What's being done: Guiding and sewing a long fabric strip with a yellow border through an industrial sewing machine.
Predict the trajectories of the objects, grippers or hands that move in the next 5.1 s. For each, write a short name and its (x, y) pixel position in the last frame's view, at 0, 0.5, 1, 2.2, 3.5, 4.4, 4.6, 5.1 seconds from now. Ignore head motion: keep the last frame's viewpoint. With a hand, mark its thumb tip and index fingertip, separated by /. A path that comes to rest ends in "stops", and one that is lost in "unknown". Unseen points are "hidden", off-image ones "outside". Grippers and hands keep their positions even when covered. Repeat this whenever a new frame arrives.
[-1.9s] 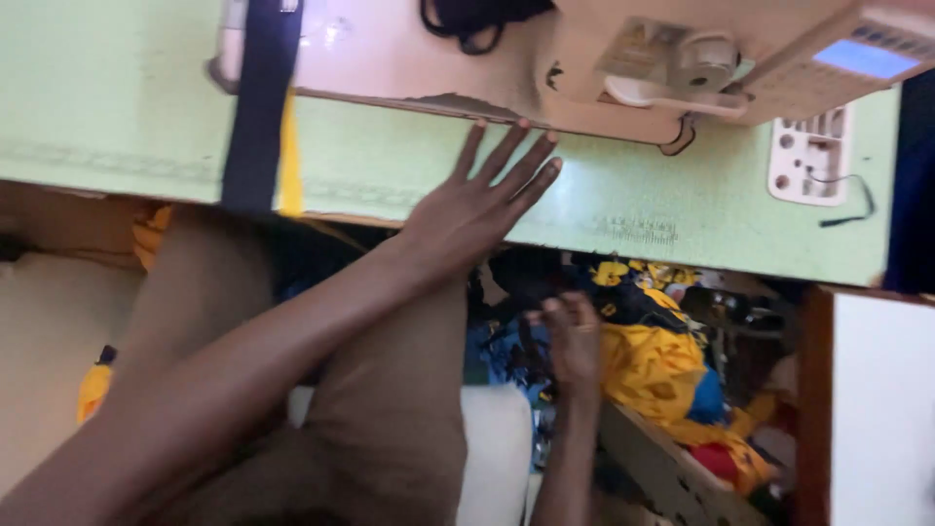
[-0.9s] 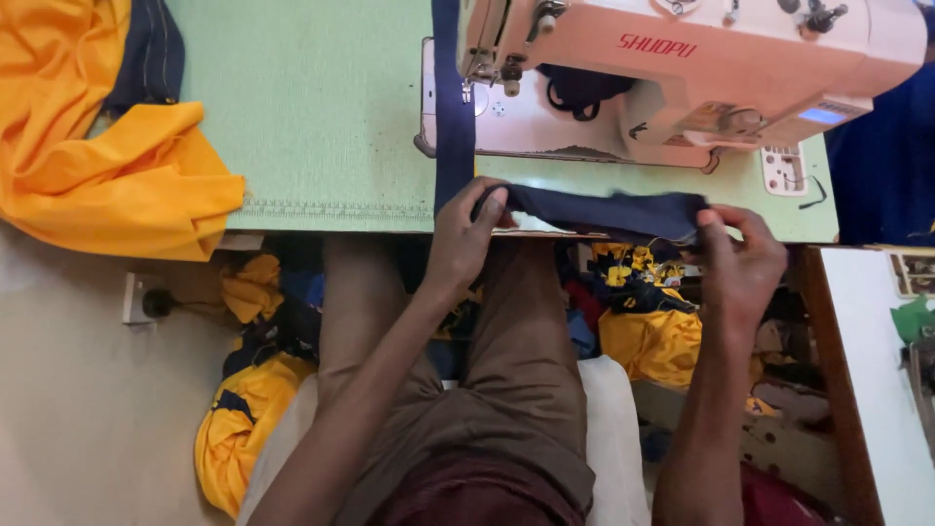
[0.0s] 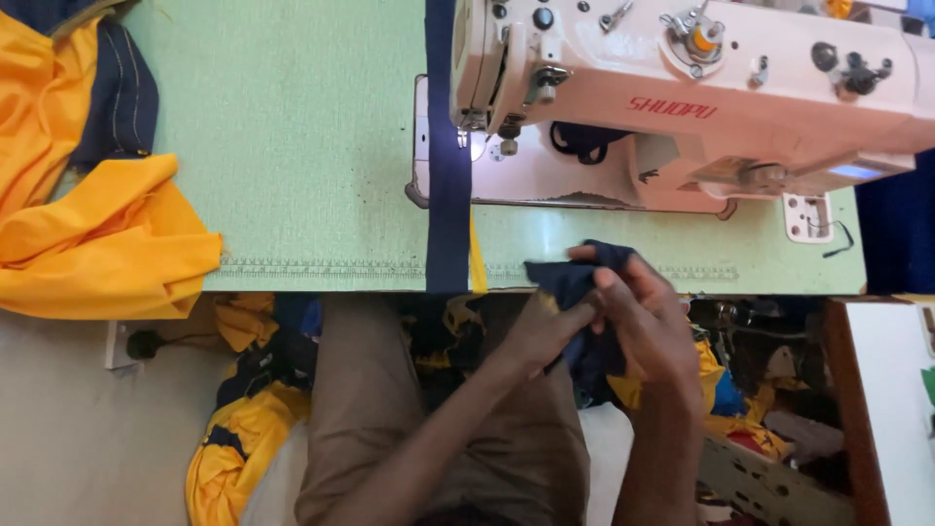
long navy fabric strip with yellow border: (450, 197) (450, 197) (450, 197) (456, 242) (455, 236) (456, 219) stops
small navy fabric piece: (581, 300) hidden hidden (612, 133) stops
left hand: (605, 289)/(601, 284) (618, 97)/(610, 90) (627, 143)/(627, 112) (446, 349)/(432, 327) (480, 331)/(475, 325) (458, 296)/(456, 299) (472, 312)/(469, 308) (470, 309)/(470, 306)
right hand: (610, 270)/(594, 257) (624, 241)/(625, 237) (616, 202)/(611, 201) (465, 340)/(468, 344) (471, 400)/(476, 402) (475, 321)/(473, 318) (472, 319)/(471, 315) (467, 309)/(464, 298)

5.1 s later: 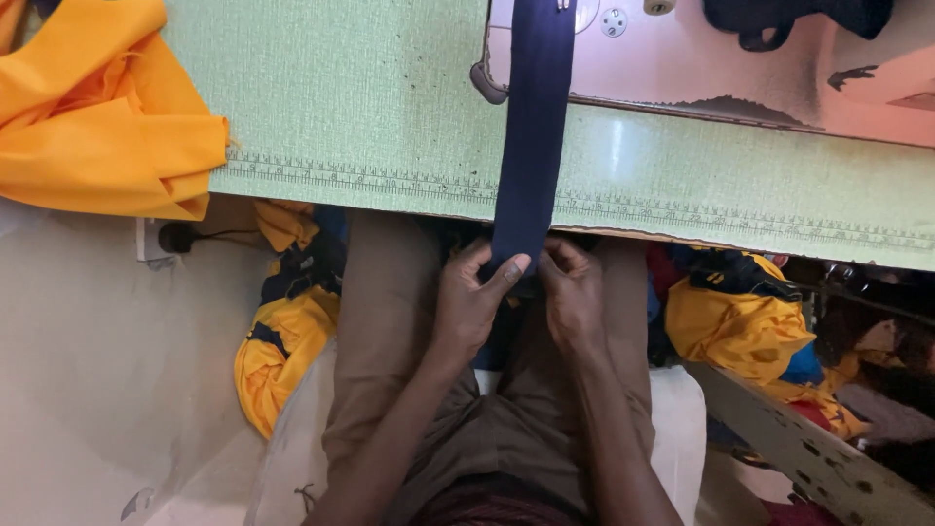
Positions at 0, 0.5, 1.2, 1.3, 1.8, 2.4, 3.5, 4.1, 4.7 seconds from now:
long navy fabric strip with yellow border: (533, 139) (533, 154) (535, 144) (538, 143) (532, 148) (540, 40) (541, 146) (529, 128) (527, 140)
left hand: (532, 256)/(532, 251) (537, 275)/(524, 276) (516, 280)/(494, 261) (507, 233)/(491, 201) (553, 178)/(561, 73) (520, 160)/(549, 109) (511, 306)/(514, 305) (479, 247)/(480, 240) (534, 292)/(527, 285)
right hand: (526, 251)/(524, 237) (529, 291)/(523, 277) (529, 293)/(521, 285) (527, 294)/(523, 283) (509, 305)/(524, 288) (520, 195)/(529, 156) (544, 281)/(538, 261) (529, 273)/(533, 268) (501, 371)/(517, 371)

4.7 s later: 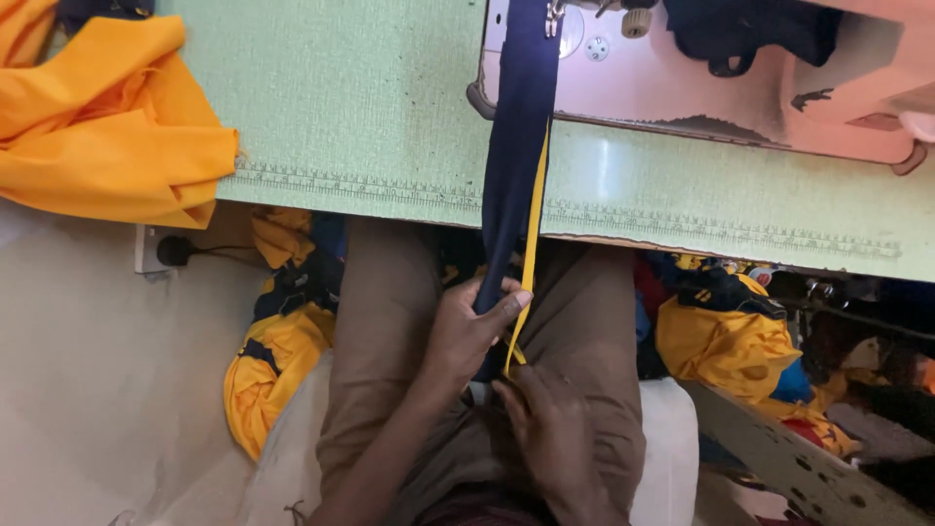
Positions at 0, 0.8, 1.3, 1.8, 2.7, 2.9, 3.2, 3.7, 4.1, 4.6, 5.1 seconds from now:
long navy fabric strip with yellow border: (517, 153) (520, 156) (521, 153) (521, 155) (522, 157) (528, 125) (525, 56) (525, 26) (525, 68) (523, 171) (523, 156)
left hand: (526, 297)/(518, 292) (508, 257)/(511, 254) (515, 270)/(518, 263) (510, 265)/(505, 271) (540, 190)/(547, 92) (538, 170)/(546, 84) (516, 161)/(535, 119) (509, 130)/(532, 85) (516, 226)/(539, 187) (510, 347)/(526, 368) (496, 267)/(485, 261)
right hand: (494, 377)/(510, 377) (523, 276)/(522, 273) (528, 277)/(525, 270) (517, 278)/(513, 268) (510, 287)/(511, 285) (510, 250)/(527, 233) (496, 215)/(508, 182) (513, 139)/(528, 101) (542, 241)/(551, 215) (551, 282)/(539, 271) (506, 290)/(516, 290)

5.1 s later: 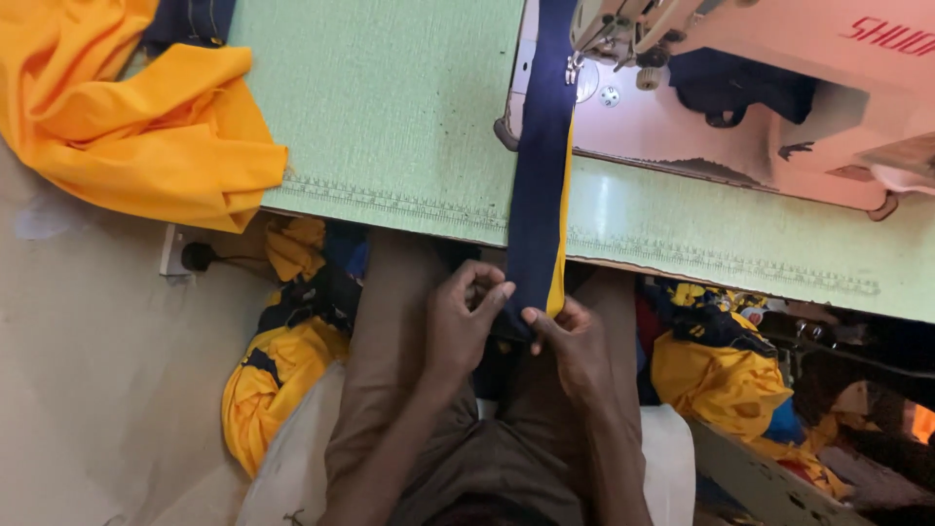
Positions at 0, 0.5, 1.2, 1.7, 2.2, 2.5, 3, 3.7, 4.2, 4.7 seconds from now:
left hand: (514, 283)/(503, 276) (504, 275)/(504, 265) (530, 311)/(532, 316) (549, 281)/(548, 281) (534, 282)/(535, 287) (532, 288)/(525, 283) (541, 283)/(536, 283) (544, 282)/(541, 284) (532, 278)/(528, 278) (523, 275)/(518, 290)
right hand: (521, 305)/(529, 306) (556, 340)/(558, 329) (556, 273)/(556, 272) (530, 345)/(528, 342) (546, 326)/(537, 309) (541, 272)/(537, 268) (538, 285)/(539, 276) (547, 297)/(544, 285) (545, 298)/(540, 286) (544, 294)/(535, 288)

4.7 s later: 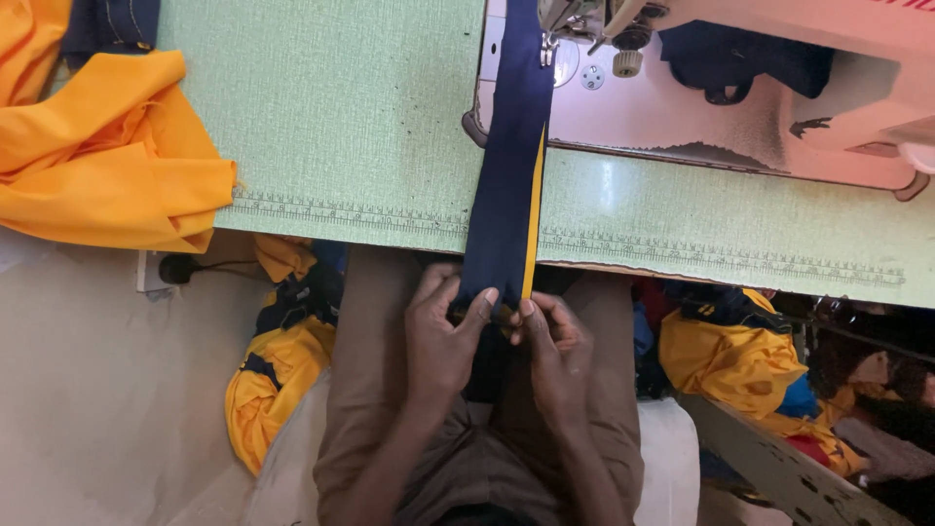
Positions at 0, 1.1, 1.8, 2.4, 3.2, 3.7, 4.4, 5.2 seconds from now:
long navy fabric strip with yellow border: (513, 168) (517, 176) (513, 154) (525, 82) (524, 170) (520, 172) (510, 205) (518, 198)
left hand: (498, 287)/(494, 302) (509, 298)/(490, 284) (536, 211)/(544, 113) (515, 173)/(540, 123) (484, 282)/(463, 257) (468, 283)/(492, 277) (456, 307)/(469, 302) (530, 321)/(514, 329)
right hand: (526, 301)/(517, 294) (526, 305)/(516, 295) (505, 282)/(519, 249) (523, 183)/(535, 143) (525, 300)/(525, 297) (533, 289)/(535, 285) (571, 380)/(577, 385) (533, 295)/(527, 288)

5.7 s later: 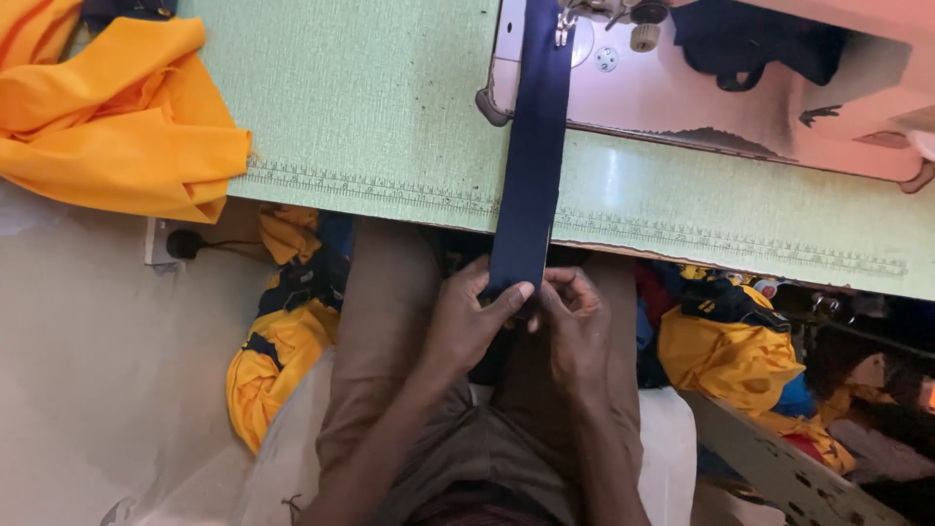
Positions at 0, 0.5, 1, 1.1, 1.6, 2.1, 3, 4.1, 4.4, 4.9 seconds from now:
long navy fabric strip with yellow border: (532, 168) (533, 163) (537, 165) (535, 162) (519, 167) (529, 79) (523, 138) (560, 197) (532, 188) (535, 151)
left hand: (534, 283)/(528, 288) (527, 277)/(526, 272) (528, 284)/(505, 297) (523, 276)/(498, 277) (549, 193)/(561, 110) (532, 158)/(546, 114) (487, 278)/(505, 257) (566, 406)/(541, 413) (516, 408)/(501, 389) (491, 254)/(491, 251)
right hand: (537, 280)/(537, 274) (527, 268)/(532, 247) (533, 291)/(529, 276) (532, 291)/(532, 277) (508, 303)/(516, 295) (505, 214)/(520, 182) (526, 310)/(528, 282) (571, 228)/(568, 224) (507, 343)/(535, 351) (530, 256)/(529, 245)

